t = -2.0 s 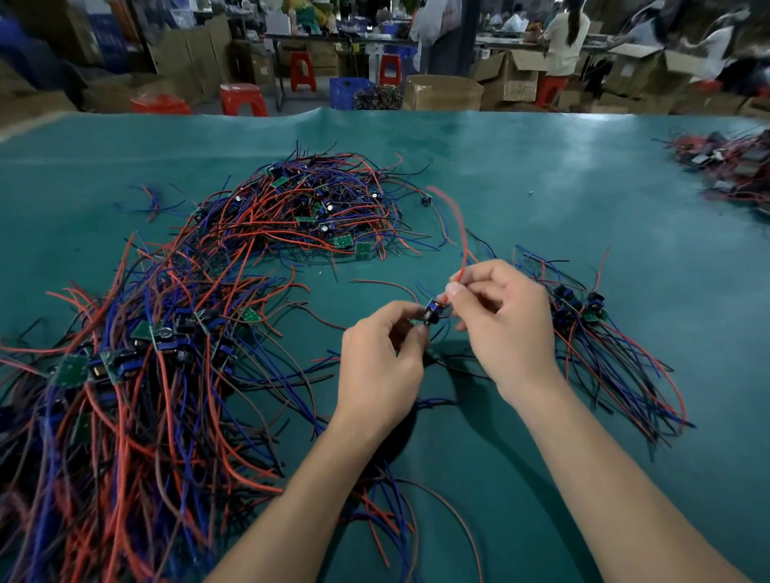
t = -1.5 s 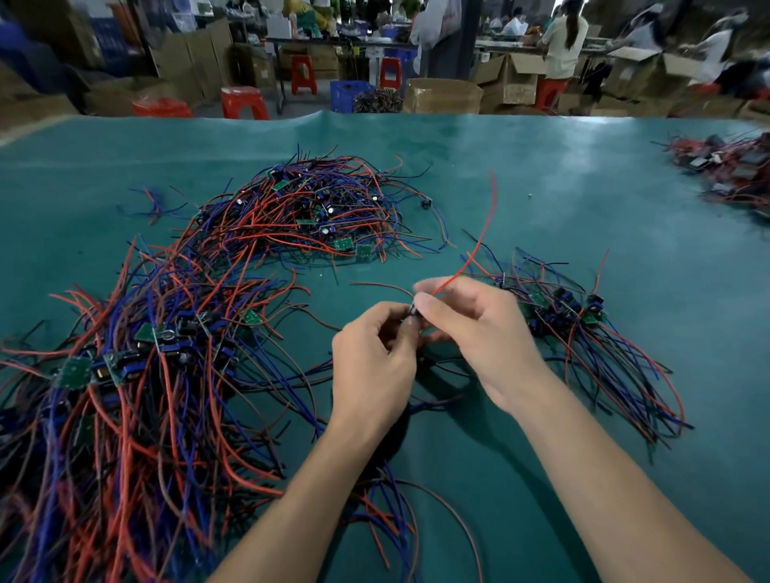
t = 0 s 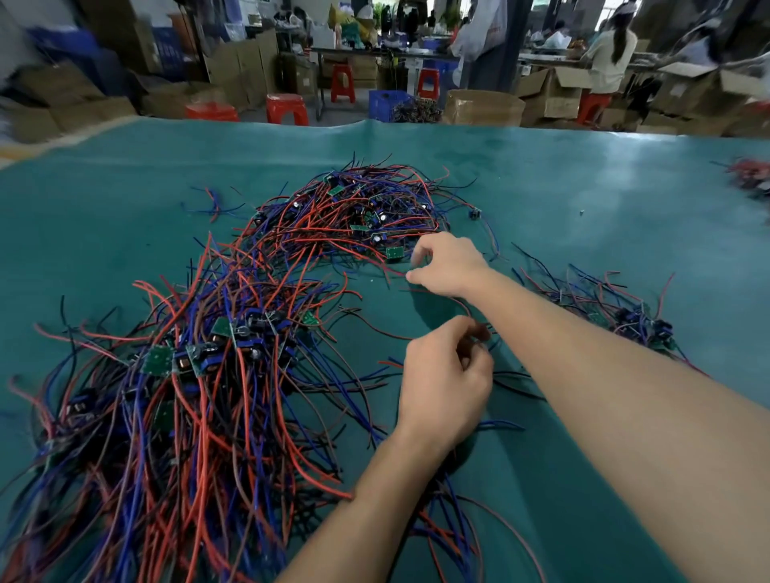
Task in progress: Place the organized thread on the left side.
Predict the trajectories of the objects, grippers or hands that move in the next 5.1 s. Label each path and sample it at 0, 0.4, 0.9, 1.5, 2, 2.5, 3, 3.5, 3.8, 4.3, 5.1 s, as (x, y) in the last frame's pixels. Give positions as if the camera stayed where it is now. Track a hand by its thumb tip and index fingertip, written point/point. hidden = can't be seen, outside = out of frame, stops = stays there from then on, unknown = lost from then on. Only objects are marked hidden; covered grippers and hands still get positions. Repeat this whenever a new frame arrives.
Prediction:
small circuit board with wires: (420, 261) (497, 250) (488, 321) (490, 331) (520, 348) (487, 317) (705, 224) hidden hidden hidden hidden
small circuit board with wires: (395, 252) (395, 252) (395, 252) (395, 252) (395, 252) (395, 252) (395, 252) (400, 257) (403, 259) (583, 172) (503, 331)
left hand: (475, 347)/(490, 341) (467, 336)/(480, 330) (472, 317)/(497, 340) (483, 338)/(491, 351) (505, 353)/(511, 370) (475, 330)/(488, 340) (497, 354)/(506, 368) (487, 361)/(489, 371) (488, 358)/(488, 368) (488, 344)/(497, 334) (488, 344)/(497, 360)
right hand: (403, 275)/(410, 267) (499, 263)/(494, 248) (499, 316)/(492, 314) (490, 313)/(488, 303) (589, 273)/(583, 276) (522, 299)/(515, 314) (729, 202)/(720, 207) (349, 238)/(348, 243) (395, 274)/(390, 266) (586, 157)/(585, 135) (528, 302)/(528, 312)

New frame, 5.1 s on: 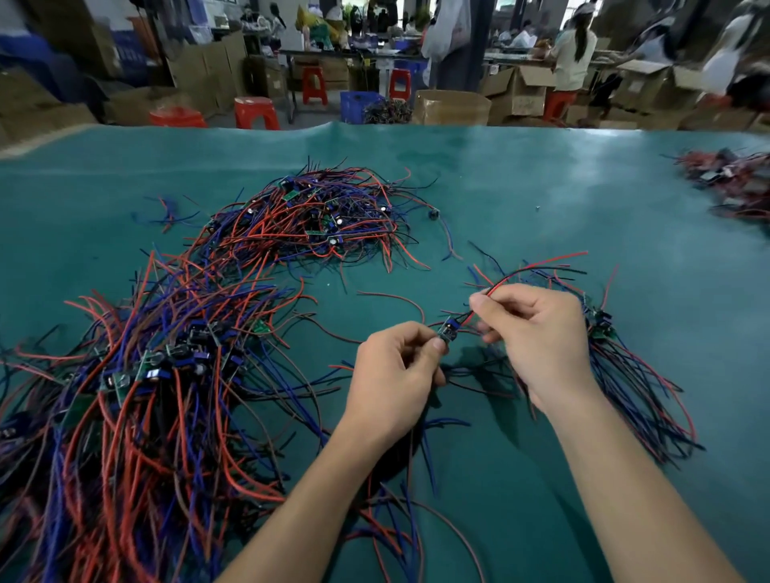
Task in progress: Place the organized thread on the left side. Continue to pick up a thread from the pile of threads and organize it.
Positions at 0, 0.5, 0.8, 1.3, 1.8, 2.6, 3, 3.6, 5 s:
small circuit board with wires: (450, 328) (425, 314) (438, 311) (550, 201) (109, 347) stops
small circuit board with wires: hidden hidden hidden hidden hidden (364, 234) (454, 235) (420, 328) (449, 307)
left hand: (437, 341)/(445, 356) (415, 326)/(420, 344) (425, 326)/(431, 344) (444, 338)/(445, 356) (434, 352)/(435, 364) (430, 347)/(443, 347) (407, 305)/(429, 326) (407, 320)/(420, 346) (428, 336)/(437, 338)
right hand: (475, 298)/(474, 308) (618, 262)/(606, 276) (428, 319)/(431, 326) (545, 187)/(540, 205) (204, 265)/(210, 280) (358, 241)/(380, 249) (450, 229)/(437, 261) (429, 316)/(461, 360) (437, 311)/(443, 312)

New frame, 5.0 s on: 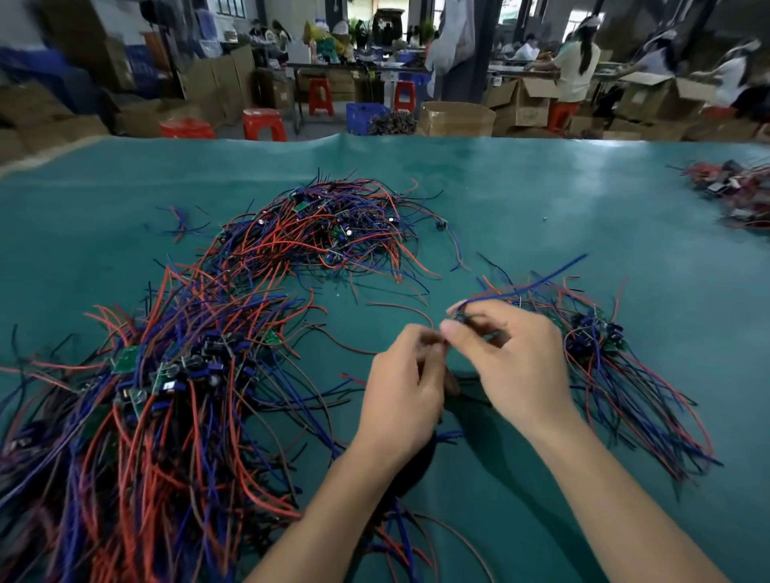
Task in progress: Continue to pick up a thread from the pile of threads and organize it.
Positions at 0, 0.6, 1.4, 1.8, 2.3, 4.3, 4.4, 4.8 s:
small circuit board with wires: (458, 319) (281, 185) (187, 326) stops
small circuit board with wires: hidden hidden (411, 207) (437, 340) (448, 340) hidden hidden hidden
left hand: (437, 348)/(446, 350) (448, 370)/(455, 375) (445, 355)/(453, 353) (422, 316)/(435, 338) (435, 346)/(448, 349) unknown
right hand: (447, 323)/(453, 325) (250, 148)/(275, 198) (383, 171)/(380, 184) (446, 328)/(428, 333) (457, 327)/(456, 333) (229, 231)/(262, 257) (306, 253)/(304, 252) (373, 254)/(355, 256)

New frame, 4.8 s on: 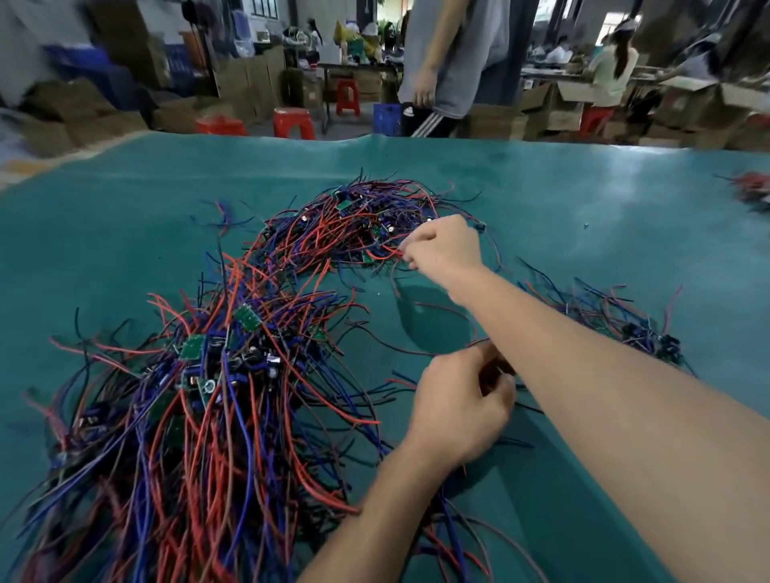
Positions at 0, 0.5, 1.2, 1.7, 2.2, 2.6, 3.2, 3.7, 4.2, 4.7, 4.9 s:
small circuit board with wires: (403, 255) (449, 308) (494, 325) (502, 348) (497, 345) (481, 337) (481, 346) (514, 322) (448, 210) (180, 338) (180, 338)
small circuit board with wires: hidden hidden hidden hidden hidden hidden hidden hidden hidden (384, 241) (399, 253)
left hand: (506, 375)/(509, 377) (460, 316)/(480, 338) (488, 366)/(499, 364) (496, 370)/(511, 381) (501, 350)/(506, 377) (486, 343)/(496, 354) (488, 357)/(502, 359) (492, 354)/(507, 365) (494, 366)/(506, 383) (495, 367)/(498, 374) (490, 368)/(500, 367)
right hand: (416, 255)/(400, 255) (532, 322)/(520, 321) (504, 319)/(493, 335) (501, 328)/(490, 314) (505, 324)/(512, 321) (593, 287)/(583, 299) (482, 336)/(483, 329) (516, 313)/(517, 318) (434, 180)/(438, 196) (389, 255)/(375, 234) (401, 268)/(393, 252)

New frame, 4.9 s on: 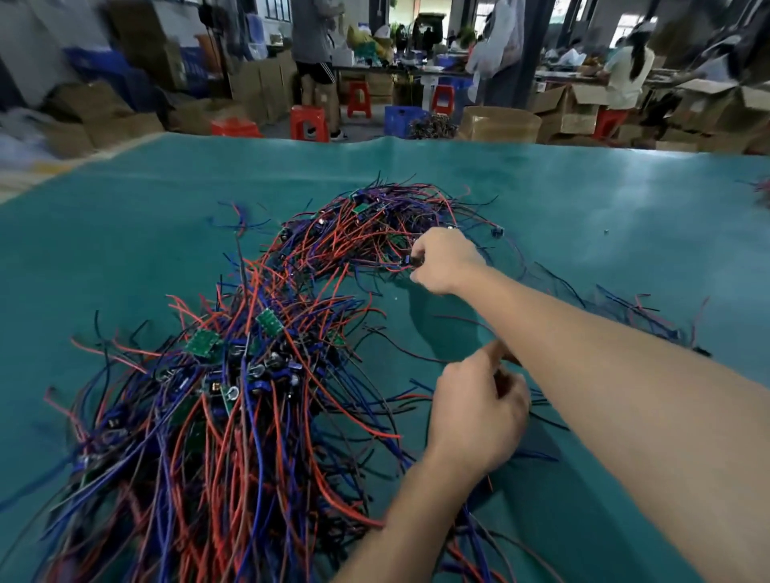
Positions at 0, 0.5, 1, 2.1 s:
small circuit board with wires: (416, 258) (534, 226) (492, 349) (517, 338)
left hand: (513, 379)/(524, 379) (505, 342)/(511, 347) (488, 358)/(498, 380) (503, 344)/(513, 372)
right hand: (418, 273)/(409, 256) (519, 231)/(532, 255) (516, 348)/(498, 353) (561, 310)/(552, 332)

